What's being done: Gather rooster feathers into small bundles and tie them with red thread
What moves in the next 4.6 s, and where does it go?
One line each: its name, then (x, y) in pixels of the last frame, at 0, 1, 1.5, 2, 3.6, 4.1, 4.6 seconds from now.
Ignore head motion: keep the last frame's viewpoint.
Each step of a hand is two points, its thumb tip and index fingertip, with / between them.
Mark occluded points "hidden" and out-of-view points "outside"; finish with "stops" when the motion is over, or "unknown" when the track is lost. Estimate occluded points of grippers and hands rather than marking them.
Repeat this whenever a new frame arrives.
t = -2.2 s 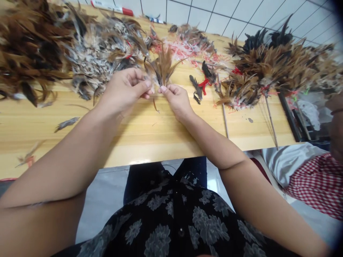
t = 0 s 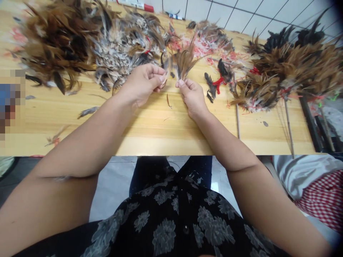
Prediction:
bundle of brown rooster feathers: (184, 63) (178, 65) (182, 64) (184, 63) (180, 65) (193, 62) (192, 58)
left hand: (172, 78)/(161, 77) (180, 85)/(163, 80) (175, 70)/(160, 70) (168, 96)/(166, 91) (184, 79)/(165, 79) (167, 78)/(160, 74) (158, 71)/(159, 69)
right hand: (167, 72)/(174, 88) (162, 77)/(171, 90) (165, 74)/(173, 89) (163, 72)/(173, 87) (161, 77)/(173, 90) (169, 68)/(180, 82) (174, 64)/(177, 80)

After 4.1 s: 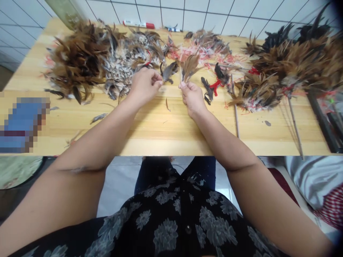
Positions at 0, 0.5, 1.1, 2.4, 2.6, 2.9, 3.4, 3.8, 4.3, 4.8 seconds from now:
bundle of brown rooster feathers: (189, 69) (188, 65) hidden (192, 69) (190, 71) (183, 71) (176, 74) (175, 75) (170, 78) (172, 78)
broad grey feather: (170, 70) (168, 69) (182, 65) hidden hidden hidden hidden (185, 70) stops
narrow black feather: hidden hidden hidden (112, 45) (137, 49) (144, 67) (149, 72) (151, 77) (155, 85) (161, 74)
left hand: (167, 85)/(159, 82) (159, 79)/(159, 77) (175, 82)/(173, 76) (130, 72)/(121, 70) (151, 72)/(140, 74) (167, 83)/(155, 85) (170, 86)/(162, 86) (172, 89)/(162, 86) (174, 96)/(164, 91) (177, 92)/(159, 89)
right hand: (167, 76)/(179, 88) (172, 72)/(176, 86) unknown

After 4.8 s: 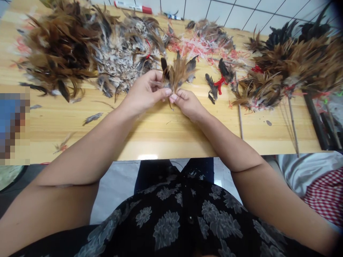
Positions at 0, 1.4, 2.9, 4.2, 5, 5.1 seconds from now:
bundle of brown rooster feathers: (176, 74) (182, 70) (177, 72) (156, 70) stops
narrow black feather: (165, 69) (174, 62) (166, 65) hidden hidden hidden
left hand: (182, 91)/(162, 87) (166, 92)/(165, 93) (175, 92)/(165, 96) (173, 80)/(163, 87) (175, 82)/(164, 87) (175, 82)/(164, 87)
right hand: (158, 91)/(171, 102) (167, 83)/(176, 96) (158, 88)/(171, 99) (161, 93)/(165, 100) (159, 91)/(169, 98) (159, 90)/(170, 98)

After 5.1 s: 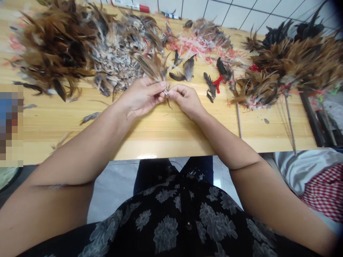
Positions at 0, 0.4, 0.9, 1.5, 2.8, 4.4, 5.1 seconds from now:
bundle of brown rooster feathers: (155, 69) (154, 69) (152, 64) (163, 73) (161, 66) hidden (211, 65)
length of red thread: hidden hidden hidden hidden hidden (197, 90) (191, 79)
left hand: (174, 81)/(163, 86) (173, 81)/(160, 84) (174, 79)/(160, 85) (180, 85)/(162, 85) (179, 80)/(164, 84) (197, 68)/(187, 67) (183, 68)/(168, 72)
right hand: (157, 88)/(168, 97) (157, 90)/(168, 97) (157, 84)/(166, 94) (154, 92)/(168, 99) (148, 81)/(163, 94) unknown

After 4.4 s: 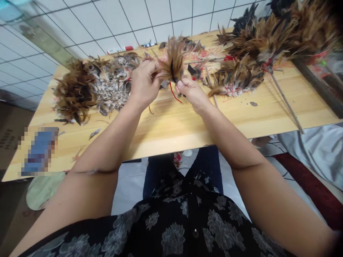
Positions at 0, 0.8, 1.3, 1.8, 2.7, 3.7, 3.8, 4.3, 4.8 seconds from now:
bundle of brown rooster feathers: hidden (179, 69) (171, 99) (160, 86) (161, 86) (171, 75) stops
length of red thread: (173, 93) (165, 85) (171, 96) (174, 94) (172, 97) (173, 89) (173, 89) (172, 92) (171, 94)
left hand: (167, 75)/(157, 77) (154, 79)/(144, 86) (173, 89)/(161, 99) (168, 90)/(160, 94) (162, 94)/(162, 96) (170, 96)/(172, 93) (169, 96)/(172, 93) (173, 92)/(170, 92) (173, 100)/(172, 93)

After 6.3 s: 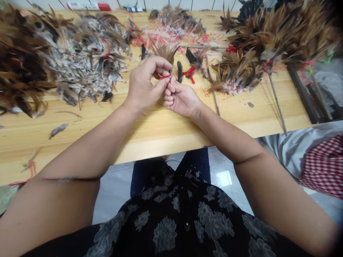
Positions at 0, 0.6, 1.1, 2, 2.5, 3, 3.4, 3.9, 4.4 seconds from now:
bundle of brown rooster feathers: (166, 56) (167, 58) (171, 59) (177, 62) (169, 74) (170, 85) stops
length of red thread: (167, 76) (166, 75) (171, 78) (170, 75) (167, 79) (165, 84) (165, 84) (158, 82) (158, 79)
left hand: (173, 78)/(163, 68) (170, 79)/(160, 76) (174, 75)/(163, 76) (175, 68)/(160, 75) (171, 75)/(157, 76) (174, 84)/(159, 80) (175, 84)/(159, 84) (165, 80)/(150, 80) (169, 74)/(152, 77)
right hand: (164, 80)/(173, 89) (165, 79)/(171, 89) (169, 77)/(173, 88) (162, 71)/(165, 88) (169, 75)/(167, 75) (170, 82)/(166, 86) (171, 85)/(170, 92) (178, 84)/(173, 89) (168, 86)/(168, 92)

